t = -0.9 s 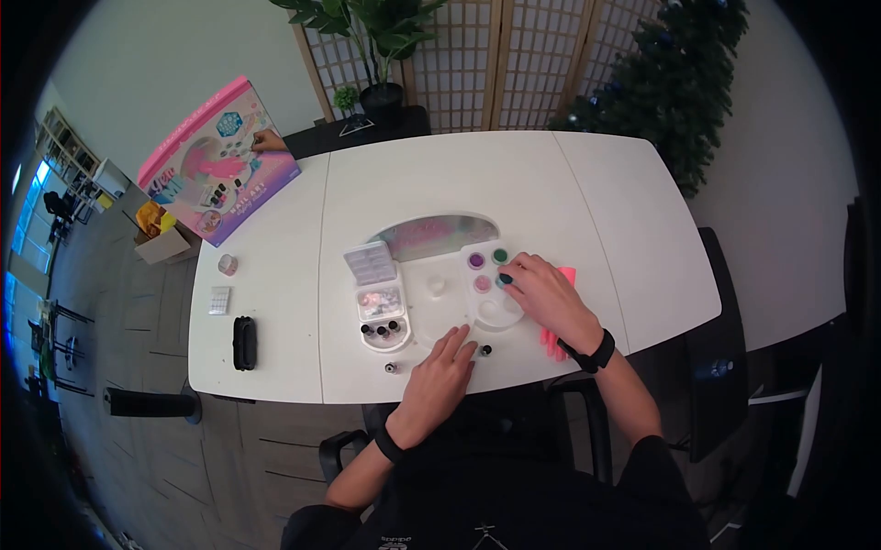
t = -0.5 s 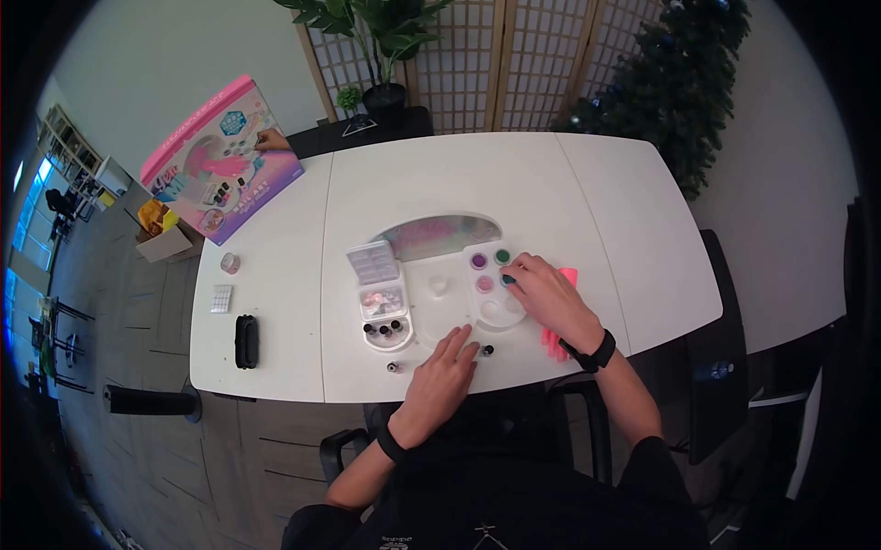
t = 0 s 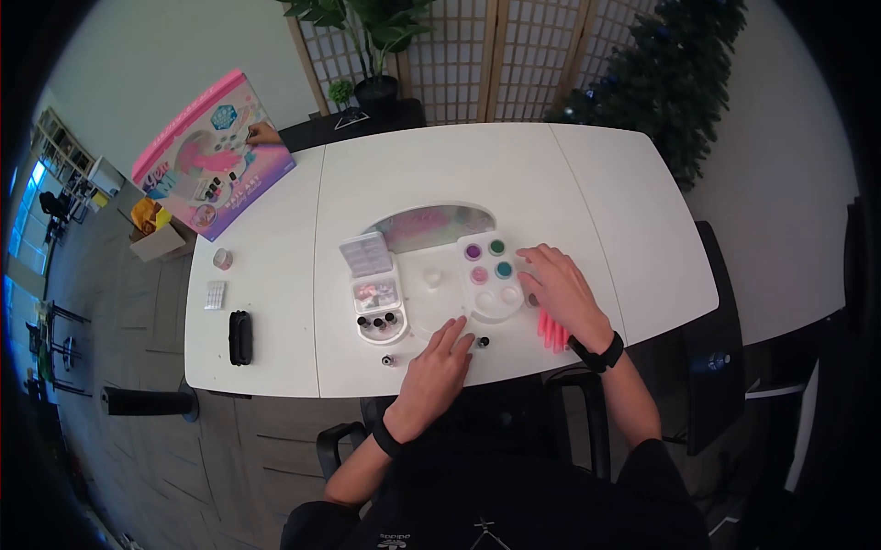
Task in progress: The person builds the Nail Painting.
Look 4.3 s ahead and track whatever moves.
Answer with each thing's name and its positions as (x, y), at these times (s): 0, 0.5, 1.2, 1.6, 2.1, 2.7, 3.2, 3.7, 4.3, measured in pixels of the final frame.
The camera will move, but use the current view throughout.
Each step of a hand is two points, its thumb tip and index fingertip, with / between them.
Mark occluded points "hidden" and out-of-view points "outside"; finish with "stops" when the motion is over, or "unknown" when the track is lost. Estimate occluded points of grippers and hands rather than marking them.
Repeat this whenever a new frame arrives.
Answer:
silver glitter jar: (533, 298) (538, 294) (484, 297) stops
white glitter jar: hidden (537, 276) (537, 276) (537, 274) (519, 287) (510, 293) (511, 294) (511, 294) hidden
pink plastic practice hand: (555, 315) (555, 315) (555, 315) (555, 315) (555, 315) (555, 315) (555, 315) (556, 305) (483, 314)
right hand: (523, 275)/(523, 259) (538, 303)/(541, 290) (490, 311)/(487, 294) (538, 286)/(539, 271) (522, 296)/(521, 278) (514, 302)/(510, 287) (532, 289)/(531, 265) (553, 298)/(573, 282) (500, 270)/(502, 249)

